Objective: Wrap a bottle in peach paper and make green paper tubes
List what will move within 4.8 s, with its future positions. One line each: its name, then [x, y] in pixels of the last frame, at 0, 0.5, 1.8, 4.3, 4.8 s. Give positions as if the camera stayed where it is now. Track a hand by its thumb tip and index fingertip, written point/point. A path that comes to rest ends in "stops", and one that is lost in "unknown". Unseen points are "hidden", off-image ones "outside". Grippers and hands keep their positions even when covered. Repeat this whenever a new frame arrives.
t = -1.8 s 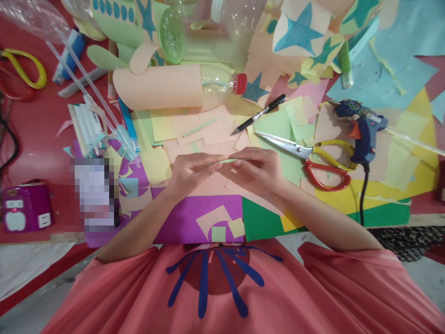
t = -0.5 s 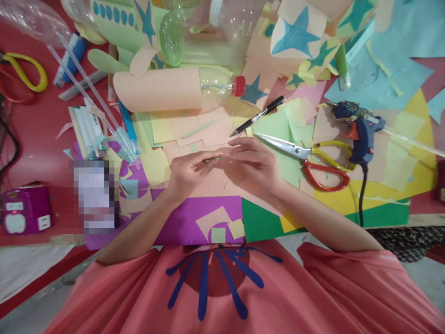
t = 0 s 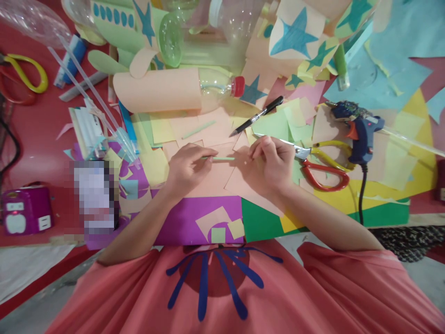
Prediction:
thin green paper tube: [218, 159] [218, 161] hidden [201, 140] [201, 140]
blue hot glue gun: [362, 128] [362, 128] [362, 128] [405, 115] [310, 126]
left hand: [211, 158]/[217, 156] [212, 155]/[215, 152] [213, 159]/[208, 148] [222, 168]/[218, 180] [209, 156]/[210, 170]
right hand: [262, 134]/[256, 162] [262, 138]/[259, 149] [237, 163]/[249, 172] [388, 128]/[373, 140] [304, 148]/[292, 156]

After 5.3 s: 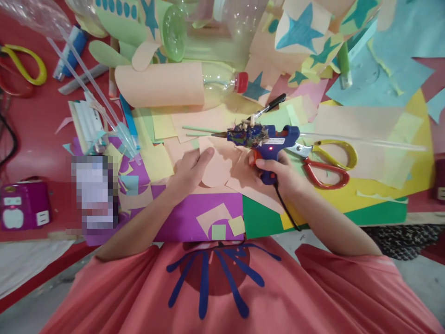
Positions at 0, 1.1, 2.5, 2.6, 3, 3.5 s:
right hand: [253, 161]/[255, 163] [244, 167]/[249, 171] [246, 166]/[251, 167] [247, 165]/[251, 166] [250, 163]/[253, 166] [254, 160]/[258, 164]

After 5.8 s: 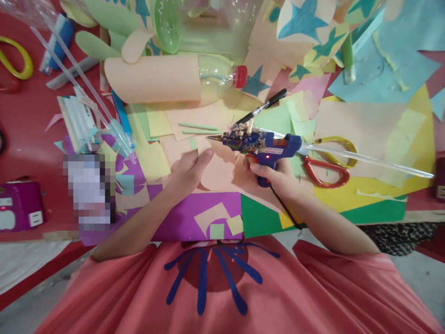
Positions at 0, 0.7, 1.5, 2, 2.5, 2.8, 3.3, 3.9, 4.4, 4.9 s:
thin green paper tube: [200, 133] [200, 133] [200, 133] [200, 133] [200, 133] [200, 133] [200, 133] [209, 130] [226, 142] [227, 146]
rounded peach paper piece: [215, 163] [210, 157] [206, 154] [209, 155] [219, 164] [225, 168] [241, 156] [237, 161] [236, 167] [237, 169]
blue hot glue gun: [266, 148] [273, 142] [280, 139] [353, 115] [367, 128] stops
left hand: [212, 148]/[207, 168] [204, 141]/[196, 163] [200, 138]/[198, 160] [199, 142]/[207, 155] unknown
right hand: [246, 164]/[251, 170] [252, 159]/[259, 165] [256, 156]/[263, 161] [341, 133]/[340, 129] [371, 144]/[383, 157] [309, 147]/[304, 155] [244, 148]/[250, 153] [242, 152]/[260, 158] [239, 155]/[261, 164] [237, 155]/[261, 165]

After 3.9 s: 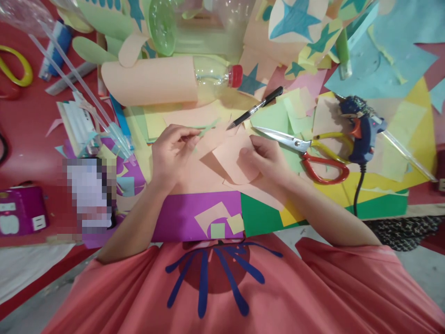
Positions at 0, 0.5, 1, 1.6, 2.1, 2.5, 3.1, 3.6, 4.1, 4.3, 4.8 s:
thin green paper tube: [207, 130] [223, 141] [225, 145] [225, 148] [223, 152] [227, 158] [226, 160] stops
rounded peach paper piece: [236, 160] [234, 166] [235, 168] [235, 170] [229, 167] [228, 173] [226, 176] [225, 178] stops
left hand: [199, 138]/[201, 136] [212, 150]/[218, 147] [214, 153]/[221, 150] [216, 155]/[218, 147] [221, 159]/[214, 137] [219, 165]/[220, 143] [226, 163]/[223, 159] [227, 164]/[223, 159] [227, 163]/[223, 160] [227, 163]/[223, 158] [222, 163]/[224, 159]
right hand: [240, 151]/[259, 157] [237, 154]/[259, 162] [235, 154]/[259, 163] [236, 153]/[255, 167] [231, 163]/[237, 166] [230, 162]/[231, 159] [228, 164]/[229, 159] [227, 162]/[228, 162] [228, 164]/[229, 156] [229, 162]/[230, 160] [228, 162]/[228, 162]

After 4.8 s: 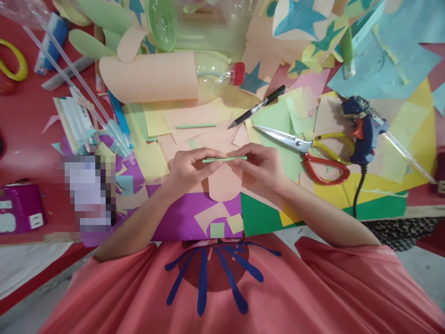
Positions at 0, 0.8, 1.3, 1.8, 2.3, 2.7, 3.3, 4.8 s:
thin green paper tube: [225, 160] [227, 156] [229, 159] [229, 159] [226, 156] [226, 156] [229, 157] [231, 148]
rounded peach paper piece: [225, 180] [225, 175] [227, 174] [227, 174] [226, 175] [226, 174] [227, 174] [230, 167]
left hand: [222, 163]/[225, 159] [225, 163]/[221, 157] [226, 165]/[223, 158] [226, 164]/[221, 158] [223, 160]/[225, 154] [224, 163]/[224, 155] [221, 162]/[224, 156] [178, 130]/[185, 157]
right hand: [229, 161]/[229, 161] [231, 160]/[228, 155] [232, 167]/[221, 157] [234, 165]/[221, 156] [233, 158]/[226, 158] [234, 157]/[228, 160] [235, 156]/[230, 162] [239, 148]/[236, 151]

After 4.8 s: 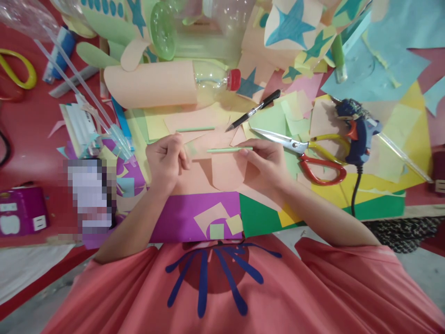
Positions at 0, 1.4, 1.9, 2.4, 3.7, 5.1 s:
thin green paper tube: [229, 149] [225, 155] [224, 158] [224, 161] [220, 155] [230, 159]
thin green paper tube: [195, 130] [195, 130] [195, 130] [195, 130] [195, 130] [219, 152]
rounded peach paper piece: [229, 168] [225, 174] [223, 177] [223, 181] [221, 172] [225, 170]
left hand: [178, 133]/[184, 159] [181, 134]/[179, 163] [220, 165]/[221, 157] [221, 164]/[224, 161] [216, 159]/[214, 157] [214, 157]/[217, 152]
right hand: [237, 149]/[234, 152] [233, 156]/[229, 154] [230, 159]/[229, 158] [229, 163]/[228, 164] [241, 152]/[241, 153] [233, 164]/[232, 162]

